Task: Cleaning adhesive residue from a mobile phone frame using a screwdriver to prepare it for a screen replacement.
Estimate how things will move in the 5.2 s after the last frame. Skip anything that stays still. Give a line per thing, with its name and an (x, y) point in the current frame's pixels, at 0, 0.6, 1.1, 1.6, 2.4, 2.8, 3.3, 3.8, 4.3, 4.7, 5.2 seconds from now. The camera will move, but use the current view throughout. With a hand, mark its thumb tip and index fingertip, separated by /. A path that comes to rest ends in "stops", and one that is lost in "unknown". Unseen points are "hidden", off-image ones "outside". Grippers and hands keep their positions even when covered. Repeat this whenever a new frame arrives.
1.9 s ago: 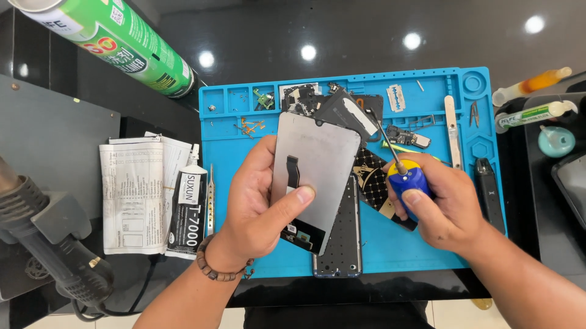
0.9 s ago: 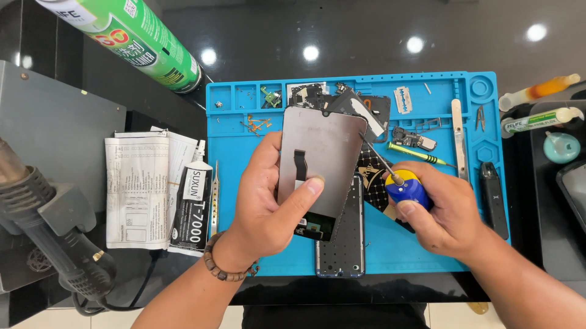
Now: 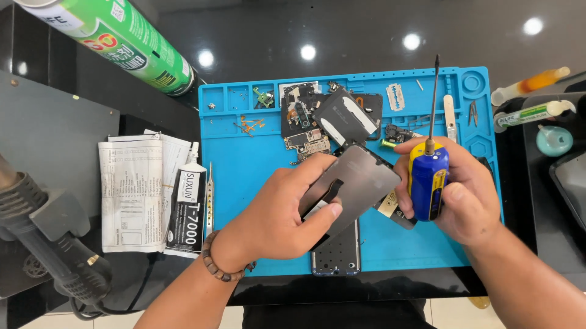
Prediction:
phone display panel with silver back: (346, 190) (349, 140) (253, 139) (244, 137) (250, 140) (251, 141) (256, 143) (251, 144) stops
blue and yellow electric screwdriver: (428, 169) (435, 162) (379, 192) (378, 195) (379, 195) (380, 194) (380, 195) (380, 204) stops
left hand: (338, 205)/(341, 187) (292, 182)/(335, 136) (272, 145)/(259, 110) (264, 148)/(245, 114) (267, 150)/(251, 115) (267, 150)/(252, 118) (270, 149)/(256, 116) (263, 158)/(258, 123) stops
right hand: (444, 188)/(399, 152) (401, 172)/(417, 154) (382, 203)/(357, 184) (383, 206)/(366, 192) (383, 204)/(366, 192) (382, 204)/(365, 192) (383, 204)/(366, 191) (381, 219)/(364, 198) stops

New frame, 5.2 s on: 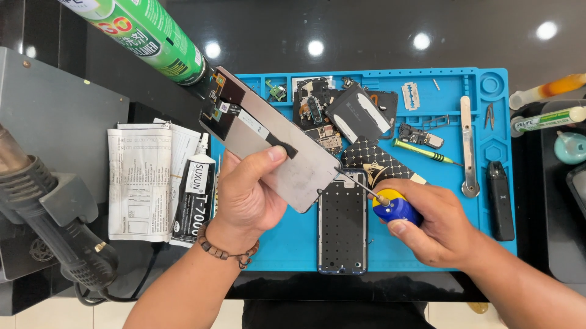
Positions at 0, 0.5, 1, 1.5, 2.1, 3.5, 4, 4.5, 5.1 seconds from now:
phone display panel with silver back: (268, 140) (262, 137) (262, 140) (262, 142) (280, 128) (264, 125) stops
blue and yellow electric screwdriver: (393, 207) (393, 209) (392, 212) (392, 210) (393, 207) (383, 211) stops
left hand: (278, 151)/(274, 112) (273, 154)/(266, 112) (271, 156)/(265, 113) (271, 156)/(263, 111) (288, 150)/(277, 104) (267, 157)/(250, 86) (271, 158)/(254, 87) (273, 158)/(259, 92) (272, 160)/(258, 93)
right hand: (392, 221)/(378, 195) (394, 226)/(377, 198) (393, 229)/(376, 199) (394, 227)/(377, 200) (395, 221)/(371, 192) (382, 227)/(365, 199) stops

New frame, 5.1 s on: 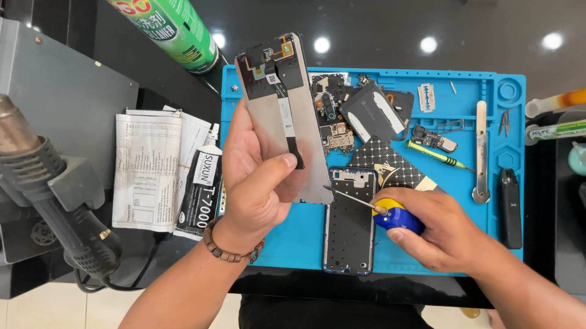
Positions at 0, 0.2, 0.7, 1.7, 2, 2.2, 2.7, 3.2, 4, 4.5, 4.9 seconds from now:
phone display panel with silver back: (285, 122) (286, 123) (283, 122) (290, 130) (304, 141) (314, 149) (333, 163) (338, 168) (351, 175) (357, 182) (333, 162)
blue and yellow electric screwdriver: (392, 215) (392, 214) (391, 215) (391, 211) (397, 206) (401, 203) (411, 192) (412, 190) (420, 188) (436, 182) (409, 199)
left hand: (288, 155)/(276, 85) (290, 156)/(278, 85) (287, 156)/(273, 90) (295, 164)/(283, 112) (308, 172)/(292, 111) (318, 180)/(306, 116) (330, 192)/(326, 127) (335, 195)/(336, 137) (344, 200)/(349, 146) (348, 208)/(353, 156) (326, 190)/(330, 125)
right hand: (390, 230)/(376, 204) (390, 231)/(375, 201) (388, 231)/(375, 202) (390, 227)/(378, 199) (395, 221)/(383, 194) (400, 218)/(390, 190) (409, 206)/(399, 180) (411, 203)/(399, 181) (420, 201)/(406, 177) (437, 189)/(416, 167) (409, 214)/(394, 187)

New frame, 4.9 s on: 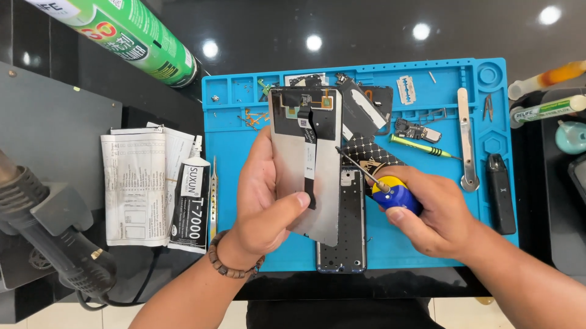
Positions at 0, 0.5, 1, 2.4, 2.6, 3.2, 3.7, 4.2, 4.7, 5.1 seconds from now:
phone display panel with silver back: (307, 164) (313, 171) (324, 175) (250, 105) (249, 105) (246, 107) (245, 110) (266, 121) (294, 138) (308, 145)
blue and yellow electric screwdriver: (392, 194) (398, 188) (405, 182) (394, 181) (394, 182) (393, 184) (385, 190) (389, 190) (395, 186) (402, 179)
left hand: (302, 193)/(301, 128) (310, 198)/(310, 138) (316, 203)/(323, 150) (279, 148)/(228, 98) (279, 148)/(225, 95) (275, 150)/(226, 100) (261, 151)/(230, 105) (268, 165)/(251, 120) (280, 176)/(279, 134) (289, 181)/(290, 140)
right hand: (392, 210)/(378, 182) (396, 203)/(385, 176) (404, 195)/(388, 173) (388, 195)/(384, 170) (389, 194)/(384, 168) (389, 197)/(384, 171) (380, 204)/(375, 177) (385, 203)/(378, 176) (391, 200)/(385, 174) (399, 193)/(393, 166)

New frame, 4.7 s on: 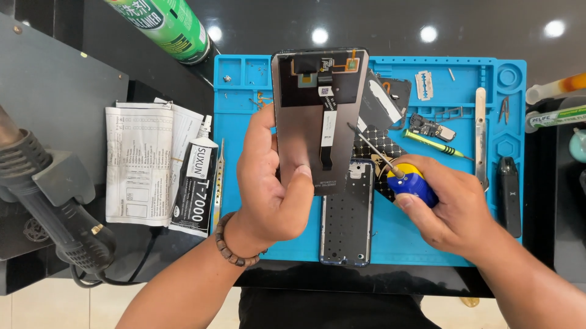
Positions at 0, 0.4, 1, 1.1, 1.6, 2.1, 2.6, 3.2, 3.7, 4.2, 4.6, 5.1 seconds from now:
phone display panel with silver back: (317, 123) (328, 132) (328, 125) (283, 86) (257, 82) (263, 86) (257, 98) stops
blue and yellow electric screwdriver: (407, 182) (417, 176) (464, 157) (475, 155) (456, 165) (442, 180) (397, 317) outside outside outside outside outside
left hand: (298, 162)/(301, 118) (306, 168)/(312, 125) (300, 160)/(311, 119) (266, 130)/(270, 81) (248, 110)/(240, 72) (264, 102)/(244, 95) (412, 258)/(373, 276) (422, 293)/(400, 305) (415, 306)/(385, 316) (416, 317)/(386, 326) (413, 322)/outside (412, 313)/(376, 328)
right hand: (403, 195)/(397, 169) (413, 189)/(407, 162) (464, 164)/(444, 138) (476, 162)/(458, 130) (465, 169)/(447, 137) (453, 186)/(434, 148) outside/(372, 264) (424, 257)/(426, 260) (427, 259)/(421, 259) (435, 267)/(424, 270) (438, 279)/(426, 281) outside

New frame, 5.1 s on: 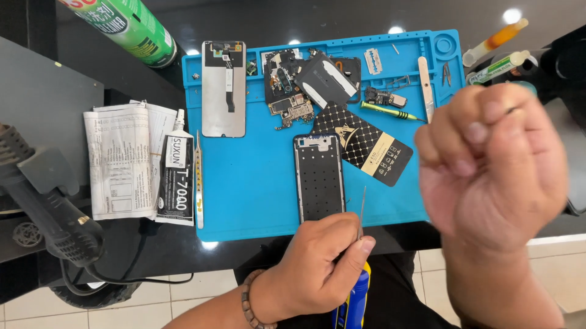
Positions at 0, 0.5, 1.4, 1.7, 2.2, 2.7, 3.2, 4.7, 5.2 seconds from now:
blue and yellow electric screwdriver: (355, 289) (212, 246) (415, 167) (372, 187) (372, 179) (385, 193) (381, 200) (357, 217) (358, 215)
phone frame with dark blue rim: (320, 183) (320, 183) (320, 183) (324, 181) (311, 186) (316, 204) (316, 209) (194, 163) (194, 169)
left hand: (368, 239)/(342, 262) (174, 218)/(208, 231) (330, 178)/(299, 135) (332, 180)/(309, 128) (320, 173)/(278, 131) (287, 186)/(297, 172) (294, 193)/(301, 182) (128, 200)/(197, 120) (127, 209)/(193, 124)
right hand: (505, 121)/(484, 121) (332, 232)/(334, 255) (398, 183)/(393, 160) (350, 203)/(356, 182) (337, 198)/(354, 181) (342, 209)/(365, 184) (342, 217)/(362, 192) (353, 228)/(341, 209) (355, 228)/(348, 209)

